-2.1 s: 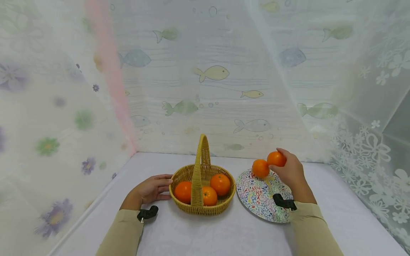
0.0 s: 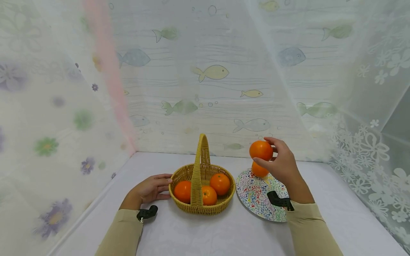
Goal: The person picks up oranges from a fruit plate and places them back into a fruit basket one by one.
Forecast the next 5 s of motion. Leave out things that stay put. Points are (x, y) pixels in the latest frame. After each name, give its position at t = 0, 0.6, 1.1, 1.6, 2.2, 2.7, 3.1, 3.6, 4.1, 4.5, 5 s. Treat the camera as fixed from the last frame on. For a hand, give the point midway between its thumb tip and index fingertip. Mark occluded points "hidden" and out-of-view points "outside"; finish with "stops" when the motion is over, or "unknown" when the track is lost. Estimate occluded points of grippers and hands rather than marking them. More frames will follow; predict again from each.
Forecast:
orange: (261, 151) (249, 156) (241, 162) (234, 169) (230, 175) (227, 178) (225, 180) (222, 181) (222, 182) (221, 184) (220, 186)
right hand: (257, 148) (246, 155) (239, 162) (233, 169) (228, 175) (226, 178) (224, 179) (221, 182) (220, 183) stops

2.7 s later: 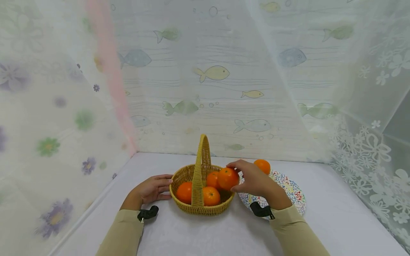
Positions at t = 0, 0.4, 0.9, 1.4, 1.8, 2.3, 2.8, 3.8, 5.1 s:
orange: (228, 178) (226, 180) (223, 182) (222, 182) (222, 184) stops
right hand: (227, 178) (224, 180) (222, 182) (221, 183) (221, 185) (221, 186) (221, 184) (244, 168) (253, 173)

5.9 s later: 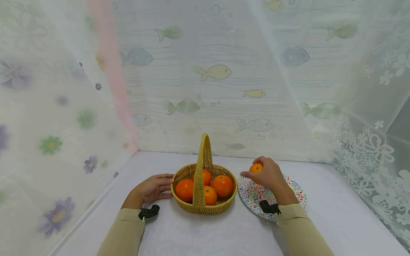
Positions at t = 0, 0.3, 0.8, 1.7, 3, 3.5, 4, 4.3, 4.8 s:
orange: (258, 171) (256, 169) (255, 163) (249, 161) (234, 173) (232, 174) (233, 177) (234, 179) (225, 185)
right hand: (246, 169) (247, 168) (246, 161) (240, 158) (224, 171) (224, 173) (223, 178) (224, 180) (216, 188)

